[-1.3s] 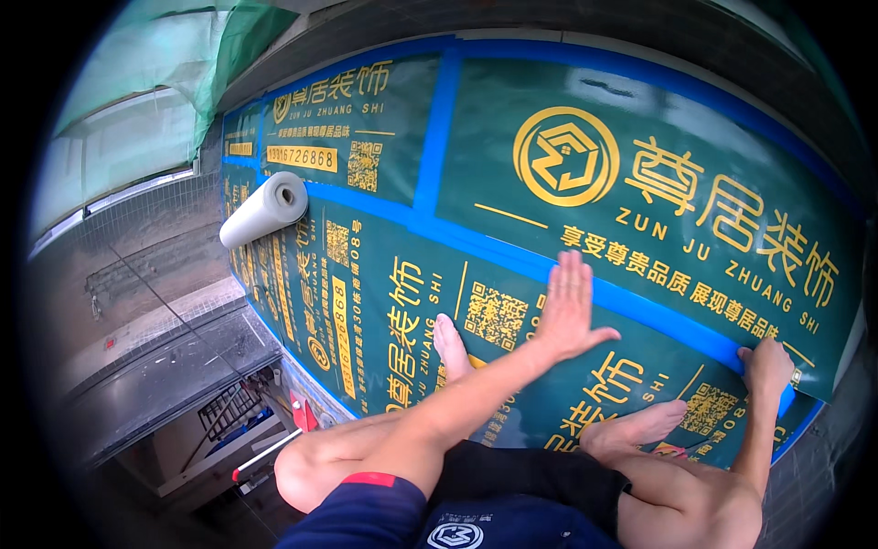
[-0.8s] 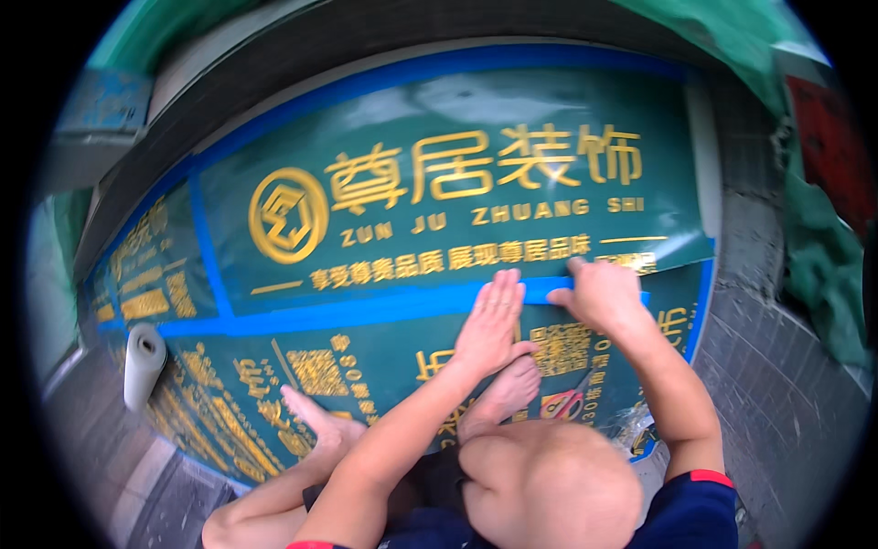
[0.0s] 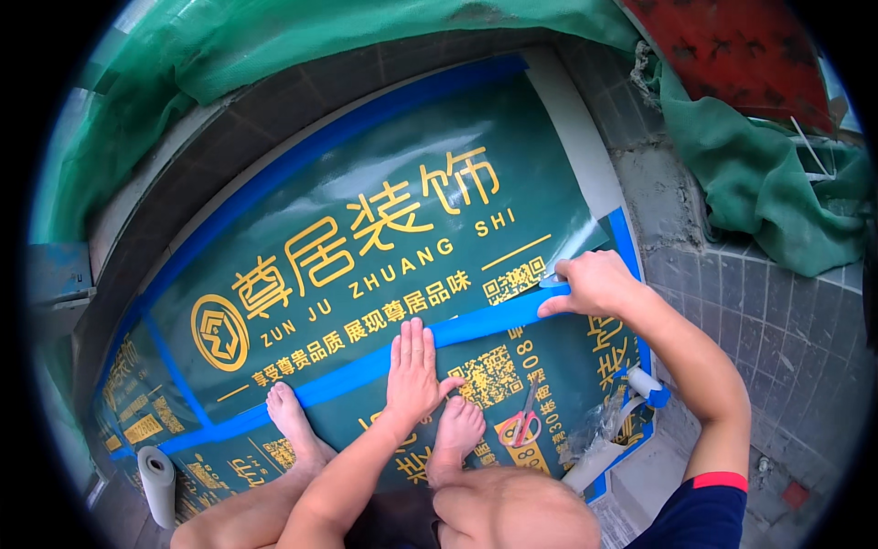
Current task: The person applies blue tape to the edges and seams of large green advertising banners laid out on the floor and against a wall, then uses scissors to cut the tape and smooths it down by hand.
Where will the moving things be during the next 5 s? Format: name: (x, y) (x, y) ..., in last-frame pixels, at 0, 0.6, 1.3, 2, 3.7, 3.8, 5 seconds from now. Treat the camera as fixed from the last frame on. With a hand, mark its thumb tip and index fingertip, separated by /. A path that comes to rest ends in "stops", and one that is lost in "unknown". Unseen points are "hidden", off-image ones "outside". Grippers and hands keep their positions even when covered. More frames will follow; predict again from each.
roll of blue tape: (565, 283) (587, 274) (636, 248) (656, 260) (657, 240) (656, 240) (657, 247)
left hand: (465, 381)/(425, 327) (510, 361)/(505, 294) (554, 321)/(551, 256) (557, 260)/(584, 247) (565, 253)/(588, 227) unknown
right hand: (544, 316)/(571, 282) (569, 310)/(593, 277) (605, 268)/(635, 254) (606, 272)/(637, 260) (598, 259)/(616, 246) (597, 259)/(614, 246) (605, 247)/(627, 237)

